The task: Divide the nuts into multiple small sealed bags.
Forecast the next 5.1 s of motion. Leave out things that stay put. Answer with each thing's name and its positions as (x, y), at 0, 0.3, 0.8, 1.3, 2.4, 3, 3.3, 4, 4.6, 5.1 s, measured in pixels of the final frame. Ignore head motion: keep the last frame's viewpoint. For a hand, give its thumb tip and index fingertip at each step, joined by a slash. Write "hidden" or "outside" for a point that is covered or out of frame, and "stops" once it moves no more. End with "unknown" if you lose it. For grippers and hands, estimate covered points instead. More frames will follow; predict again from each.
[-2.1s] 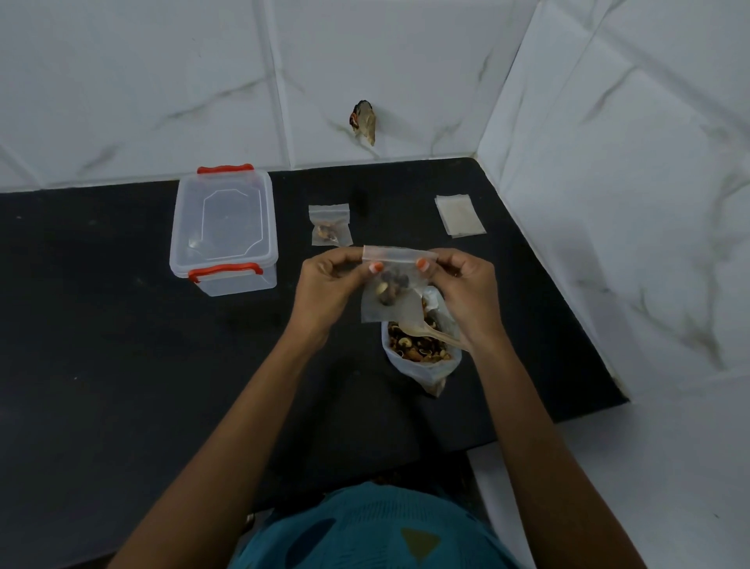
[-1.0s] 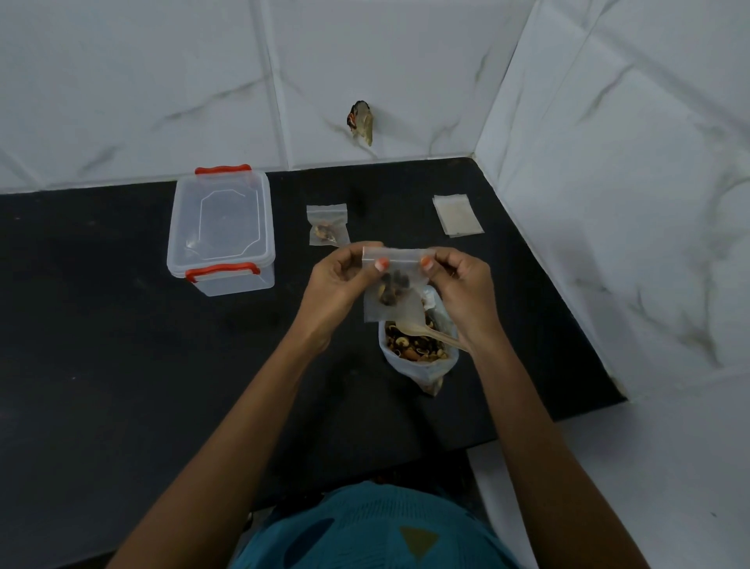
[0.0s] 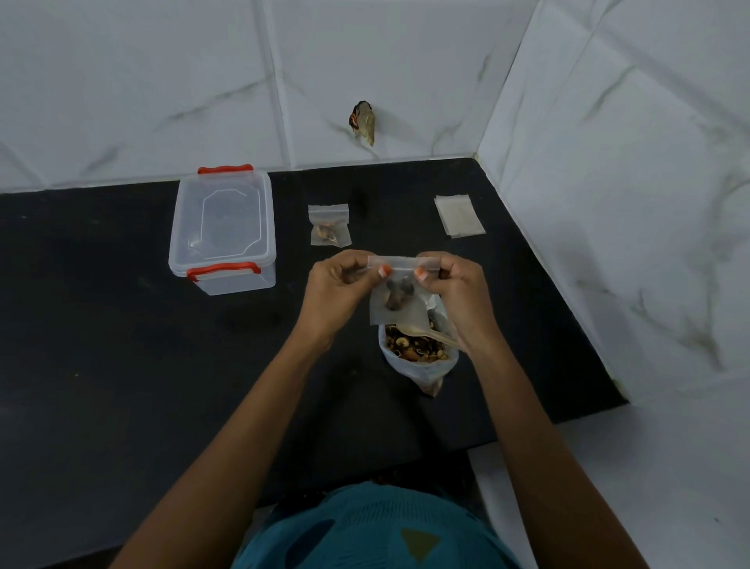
small clear zip bag with nuts: (401, 291) (390, 286) (387, 274) (385, 248) (381, 225) stops
small clear zip bag: (459, 216) (459, 216) (459, 216) (459, 216) (459, 216) (457, 220) (457, 220) (461, 210) (394, 272) (346, 335)
left hand: (382, 270)/(387, 263) (373, 264)/(378, 255) (362, 252)/(370, 247) (364, 230)/(372, 226) (402, 205)/(406, 201) (444, 213)/(434, 210) (445, 212)/(435, 208) (444, 198)/(440, 201) (373, 258)/(373, 252) (330, 312)/(334, 295)
right hand: (415, 270)/(407, 262) (419, 266)/(418, 256) (414, 254)/(413, 246) (401, 236)/(400, 226) (444, 203)/(444, 201) (468, 215)/(475, 212) (470, 214)/(473, 213) (475, 202)/(477, 199) (413, 262)/(412, 252) (361, 320)/(356, 322)

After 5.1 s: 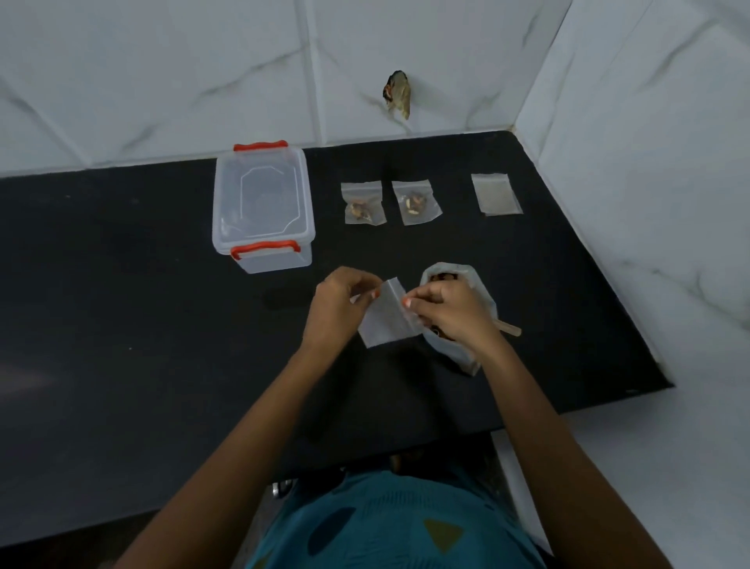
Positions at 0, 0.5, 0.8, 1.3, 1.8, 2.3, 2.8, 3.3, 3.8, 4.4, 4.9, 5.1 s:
small clear zip bag: (388, 313) (393, 325) (397, 311) (394, 317) (402, 298) (399, 310) (395, 307) (397, 311) (405, 325) (415, 338) (415, 345) (416, 345)
small wooden spoon: (502, 326) (502, 326) (502, 326) (502, 326) (502, 326) (502, 326) (502, 326) (502, 326) (502, 326) (473, 301) (467, 316) (464, 319)
left hand: (373, 291)/(377, 273) (383, 299)/(392, 298) (391, 301)/(394, 295) (384, 307)/(388, 300) (389, 305)/(386, 291) (397, 299)/(401, 277) (422, 324)/(412, 277) (422, 329)/(410, 280) (421, 344)/(420, 299) (429, 358)/(433, 310) (427, 369)/(432, 321) (429, 367)/(433, 323)
right hand: (404, 299)/(400, 300) (391, 311)/(391, 310) (401, 304)/(396, 308) (410, 300)/(412, 288) (418, 302)/(417, 291) (410, 296)/(411, 295) (406, 302)/(411, 299) (418, 288)/(418, 292) (501, 321)/(519, 308) (492, 295)/(487, 292) (477, 315)/(471, 307) (474, 312)/(465, 312)

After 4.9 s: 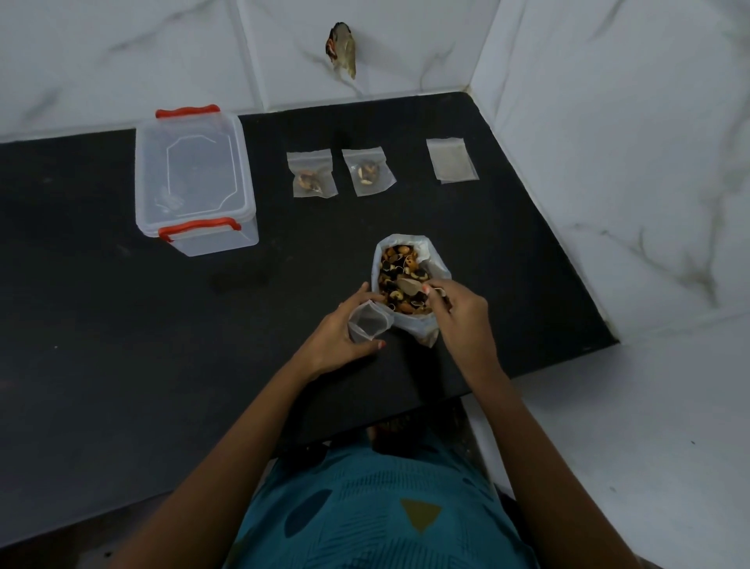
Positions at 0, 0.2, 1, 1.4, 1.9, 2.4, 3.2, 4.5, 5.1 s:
small clear zip bag: (370, 321) (371, 321) (368, 319) (367, 317) (358, 300) (359, 289) (361, 293) (367, 308) (365, 308)
small wooden spoon: (420, 289) (416, 292) (415, 299) (419, 302) (424, 290) (386, 284) (442, 262) (426, 291) (424, 295)
left hand: (383, 344)/(386, 296) (384, 343)/(386, 298) (381, 339)/(384, 294) (382, 337)/(382, 291) (376, 323)/(361, 276) (383, 306)/(363, 263) (382, 309)/(364, 271) (380, 326)/(374, 280) (379, 327)/(372, 282)
right hand: (429, 287)/(424, 279) (426, 284)/(418, 285) (449, 288)/(436, 296) (453, 293)/(442, 298) (462, 285)/(455, 289) (409, 280)/(401, 272) (477, 260)/(468, 253) (450, 281)/(439, 290) (457, 284)/(445, 291)

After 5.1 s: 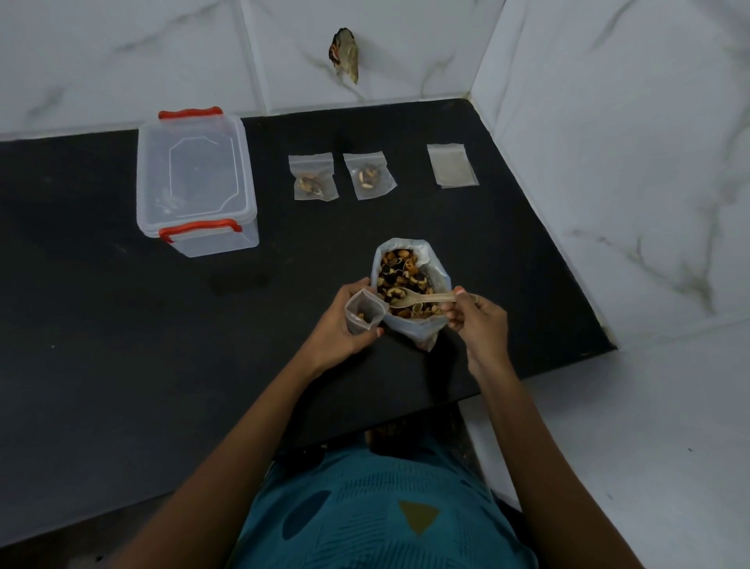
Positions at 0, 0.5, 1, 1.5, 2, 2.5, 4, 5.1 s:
small clear zip bag: (364, 311) (362, 298) (364, 290) (360, 293) (361, 304) (365, 304) (360, 293) (356, 286)
small wooden spoon: (424, 299) (429, 283) (391, 294) (440, 270) (416, 285) (420, 282) (413, 283) (437, 277)
left hand: (378, 330)/(372, 285) (381, 316)/(367, 274) (387, 306)/(368, 266) (381, 310)/(365, 273) (375, 322)/(370, 284) (377, 322)/(375, 285) (382, 311)/(367, 268) (377, 306)/(355, 264)
right hand: (456, 288)/(444, 295) (476, 274)/(464, 277) (403, 300)/(397, 284) (474, 264)/(461, 265) (425, 284)/(420, 285) (447, 280)/(434, 287) (450, 269)/(436, 273) (480, 265)/(465, 264)

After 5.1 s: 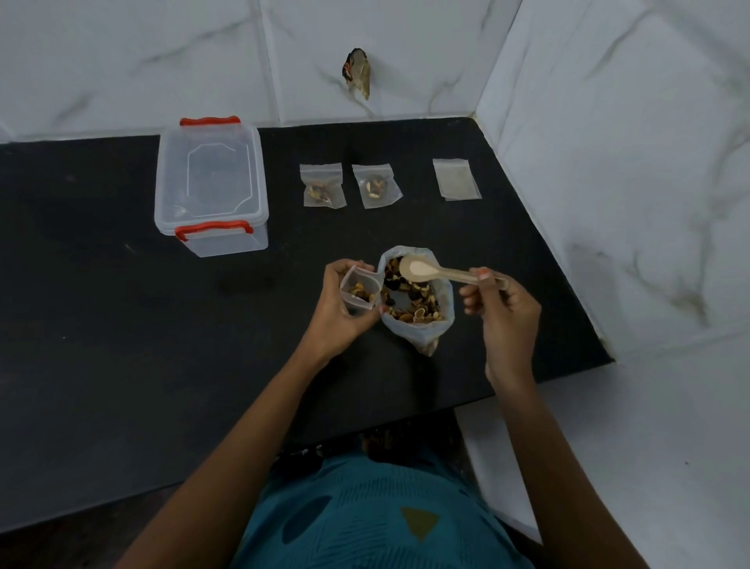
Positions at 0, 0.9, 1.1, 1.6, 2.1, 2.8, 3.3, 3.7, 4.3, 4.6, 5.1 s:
small clear zip bag: (361, 289) (374, 285) (375, 282) (387, 283) (391, 287) (399, 275) (395, 270) (389, 268) (389, 258) (387, 256) (398, 248)
small wooden spoon: (442, 272) (430, 307) stops
left hand: (381, 309)/(361, 267) (398, 304)/(372, 263) (401, 302)/(374, 260) (378, 290)/(373, 260) (378, 257)/(375, 253) (380, 251)/(380, 248) (381, 245)/(385, 225) (392, 248)/(394, 235) (396, 247)/(402, 232) (395, 238)/(398, 230) (375, 233)/(382, 222)
right hand: (481, 270)/(467, 269) (431, 286)/(431, 272) (378, 290)/(382, 272) (406, 280)/(403, 274) (406, 272)/(419, 258) (405, 272)/(408, 250) (418, 249)/(419, 244) (411, 245)/(406, 243) (406, 237)/(405, 231) (406, 237)/(408, 229) (425, 231)/(422, 223)

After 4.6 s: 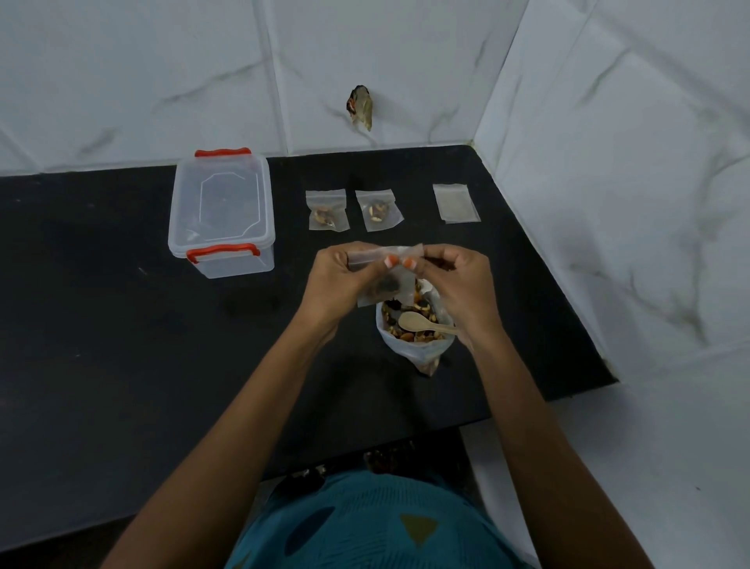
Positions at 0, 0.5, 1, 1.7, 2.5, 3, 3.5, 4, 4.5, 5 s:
small clear zip bag: (386, 276) (397, 268) (394, 274) (390, 277) (394, 273) (387, 273) (387, 261) (345, 254) (338, 257) (334, 255)
left hand: (393, 258)/(396, 252) (374, 254)/(381, 244) (379, 256)/(385, 250) (392, 256)/(397, 247) (365, 256)/(372, 247) (383, 258)/(388, 244) (368, 245)/(375, 240) (330, 245)/(315, 231) (322, 245)/(320, 238) (406, 200)/(408, 197)
right hand: (403, 258)/(406, 250) (422, 252)/(419, 245) (411, 261)/(411, 252) (407, 262)/(403, 251) (420, 259)/(415, 250) (411, 255)/(411, 243) (414, 241)/(411, 237) (363, 231)/(361, 238) (357, 233)/(360, 238) (441, 204)/(439, 201)

